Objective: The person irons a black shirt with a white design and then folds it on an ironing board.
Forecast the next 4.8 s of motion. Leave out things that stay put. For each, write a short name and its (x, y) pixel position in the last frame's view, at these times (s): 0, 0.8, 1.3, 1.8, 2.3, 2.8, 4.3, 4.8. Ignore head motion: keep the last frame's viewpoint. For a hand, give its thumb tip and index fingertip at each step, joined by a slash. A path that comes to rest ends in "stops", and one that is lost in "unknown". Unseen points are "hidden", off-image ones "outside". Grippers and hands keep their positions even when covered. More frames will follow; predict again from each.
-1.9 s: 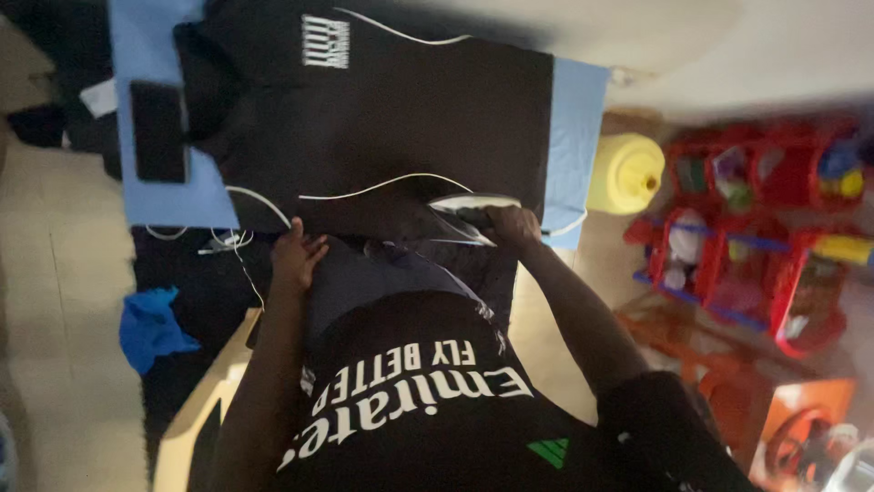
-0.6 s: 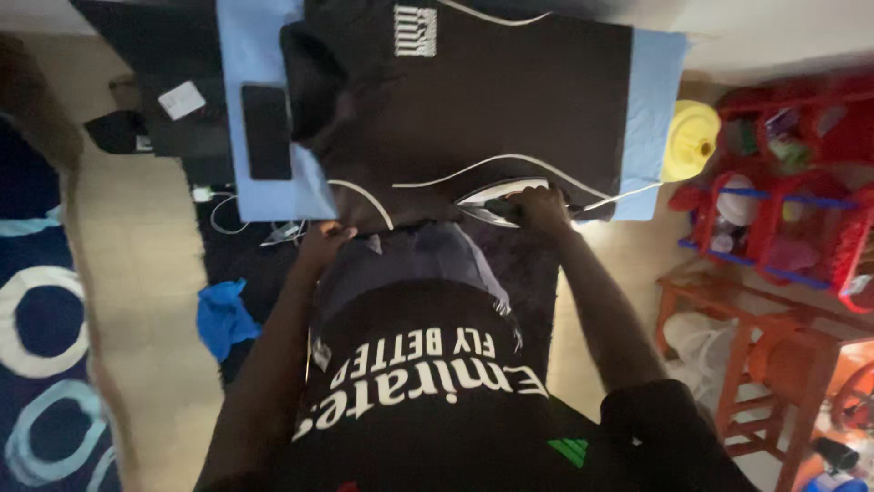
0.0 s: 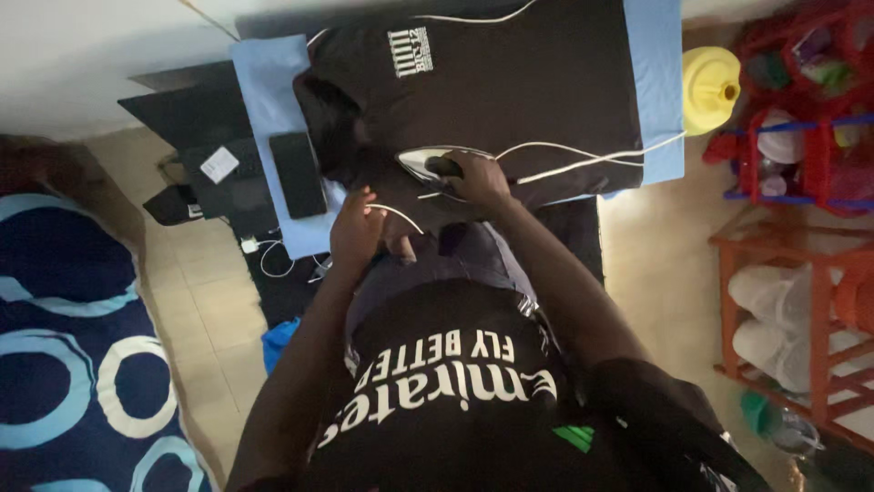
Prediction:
clothes iron: (445, 169) (371, 165) (333, 159) (328, 161) (347, 170) (403, 179) (399, 149) (397, 151)
black shirt with white design: (478, 109) (478, 109) (478, 109) (478, 109) (478, 109) (478, 109) (464, 124) (457, 131)
left hand: (382, 214)/(371, 199) (319, 183)/(314, 184) (336, 212)/(315, 190) (335, 216)/(310, 192) (350, 219)/(325, 196) (359, 224)/(335, 204) (372, 248)/(373, 248) (369, 244)/(369, 251)
right hand: (445, 181)/(447, 161) (373, 181)/(378, 152) (337, 177)/(346, 155) (330, 177)/(338, 158) (347, 184)/(349, 159) (405, 192)/(409, 176) (399, 159)/(393, 130) (393, 163)/(392, 137)

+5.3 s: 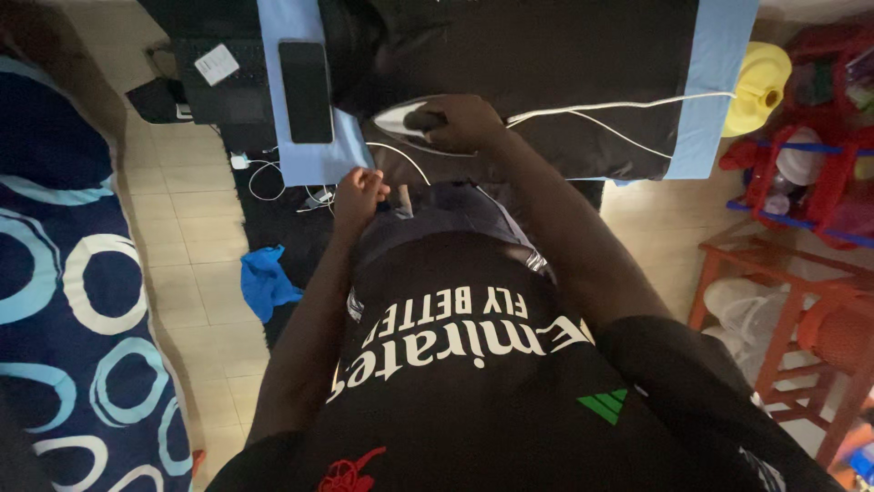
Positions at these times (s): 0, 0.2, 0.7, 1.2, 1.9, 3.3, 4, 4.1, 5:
clothes iron: (425, 123) (423, 116) (438, 61) (457, 43) (496, 106) (507, 145) (546, 159) (548, 159) (566, 142)
black shirt with white design: (519, 66) (508, 77) (508, 77) (508, 77) (508, 77) (508, 77) (508, 77) (508, 77) (491, 41)
left hand: (379, 172)/(379, 178) (390, 152)/(383, 142) (406, 168)/(387, 108) (398, 174)/(385, 115) (399, 174)/(388, 112) (400, 170)/(390, 109) (402, 157)/(392, 93) (401, 156)/(390, 91) (402, 167)/(394, 153)
right hand: (431, 138)/(421, 113) (427, 131)/(418, 105) (439, 78)/(437, 44) (465, 57)/(471, 23) (520, 113)/(520, 109) (521, 149)/(506, 148) (547, 158)/(551, 161) (550, 161)/(548, 155) (570, 142)/(566, 133)

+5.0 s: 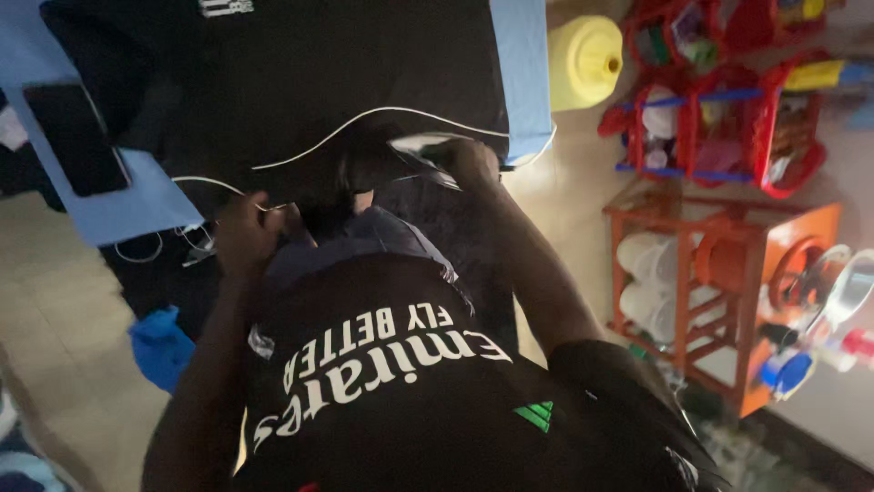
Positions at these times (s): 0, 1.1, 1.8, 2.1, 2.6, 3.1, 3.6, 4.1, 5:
clothes iron: (437, 156) (348, 114) (408, 75) (485, 97) (639, 13) (514, 26) outside stops
black shirt with white design: (300, 82) (280, 93) (290, 95) (323, 111) (328, 89) (280, 102) (241, 101) (266, 100) (197, 37)
left hand: (277, 210)/(266, 197) (235, 181)/(233, 192) (237, 199)/(236, 213) (249, 203)/(244, 214) (246, 197)/(242, 209) (177, 223)/(172, 228) (195, 233)/(166, 239) (183, 225)/(173, 232) outside
right hand: (440, 155)/(436, 147) (398, 128)/(399, 105) (432, 70)/(451, 59) (483, 98)/(506, 90) (634, 32)/(647, 29) (549, 24)/(557, 7) (444, 118)/(473, 86) (455, 152)/(492, 127) outside

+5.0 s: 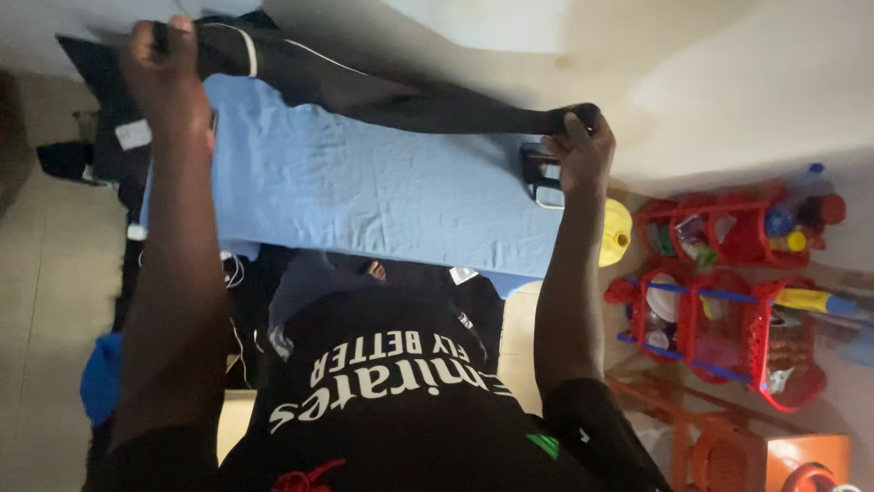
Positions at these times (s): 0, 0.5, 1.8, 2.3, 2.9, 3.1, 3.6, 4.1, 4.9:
black shirt with white design: (382, 98) (401, 51) (395, 123) (404, 154) (396, 152) (392, 148) (377, 150) (386, 152) (380, 133)
left hand: (180, 21)/(176, 54) (97, 62)/(97, 92) outside (292, 44)/(276, 37) (261, 69)/(251, 76) (234, 46)/(230, 55) (193, 56)/(182, 57) (247, 99)/(212, 45) (261, 188)/(236, 187)
right hand: (574, 114)/(579, 111) (717, 115)/(721, 106) (576, 75)/(578, 76) (514, 129)/(529, 124) (461, 197)/(483, 176) (461, 199)/(481, 177) (463, 205)/(482, 180) (462, 207)/(482, 181) (475, 230)/(497, 234)

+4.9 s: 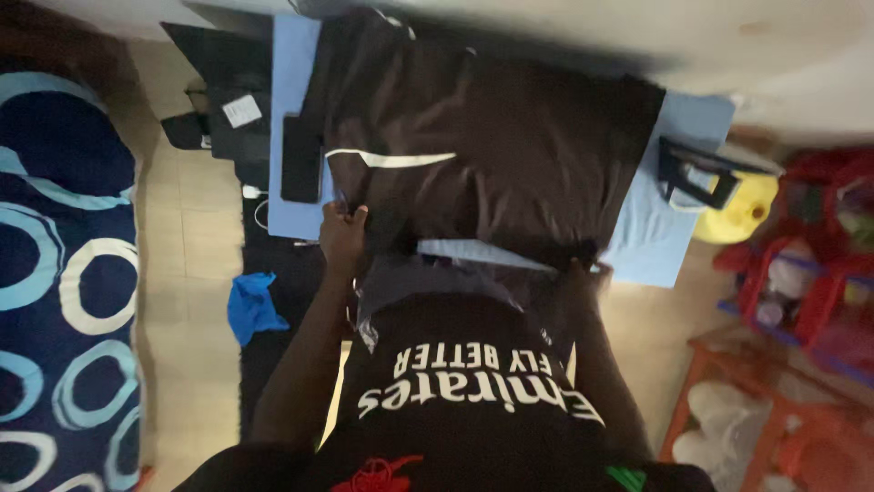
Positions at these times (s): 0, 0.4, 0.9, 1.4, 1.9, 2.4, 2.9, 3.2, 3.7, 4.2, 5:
black shirt with white design: (478, 153) (484, 104) (527, 31) (483, 145) (480, 142) (490, 142) (493, 160) (487, 156) (477, 155) stops
left hand: (363, 215)/(340, 212) (359, 122)/(351, 117) outside (379, 220)/(368, 213) (364, 232)/(346, 229) (345, 186)/(341, 184) (346, 143)/(325, 144) (340, 156)/(330, 165) (332, 102)/(319, 113) (374, 57)/(360, 51) (396, 260)/(403, 220)
right hand: (574, 255)/(599, 259) (631, 190)/(657, 173) (822, 128)/(834, 117) (627, 251)/(635, 245) (606, 255)/(609, 260) (600, 248)/(602, 249) (564, 296)/(559, 302) (488, 231)/(485, 233) (398, 138)/(401, 142) (568, 240)/(571, 237) (610, 231)/(647, 234)

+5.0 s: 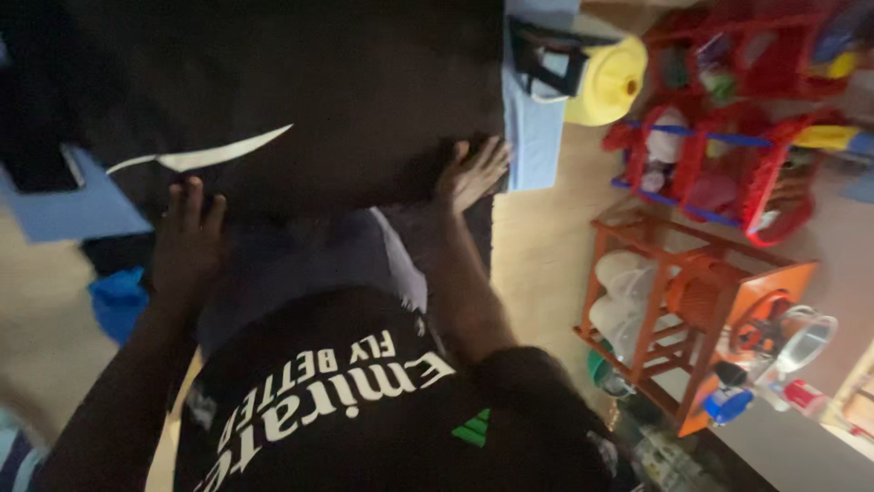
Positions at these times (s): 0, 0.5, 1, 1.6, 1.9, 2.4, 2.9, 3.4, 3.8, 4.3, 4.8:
black shirt with white design: (300, 89) (300, 89) (300, 89) (300, 89) (300, 89) (294, 97) (279, 88) (296, 90) (289, 95) (275, 86) (275, 86)
left hand: (229, 242)/(217, 196) (258, 239)/(223, 209) (183, 212)/(123, 183) (162, 183)/(96, 148) (68, 100)/(2, 72) (22, 3)/outside outside outside outside outside (190, 36)/outside
right hand: (459, 141)/(496, 134) (360, 165)/(383, 126) (415, 169)/(449, 140) (389, 159)/(410, 116) (357, 149)/(383, 105) (356, 156)/(372, 108) (353, 156)/(374, 106) (354, 156)/(373, 106) (350, 160)/(375, 109) (342, 149)/(380, 108) (322, 6)/outside

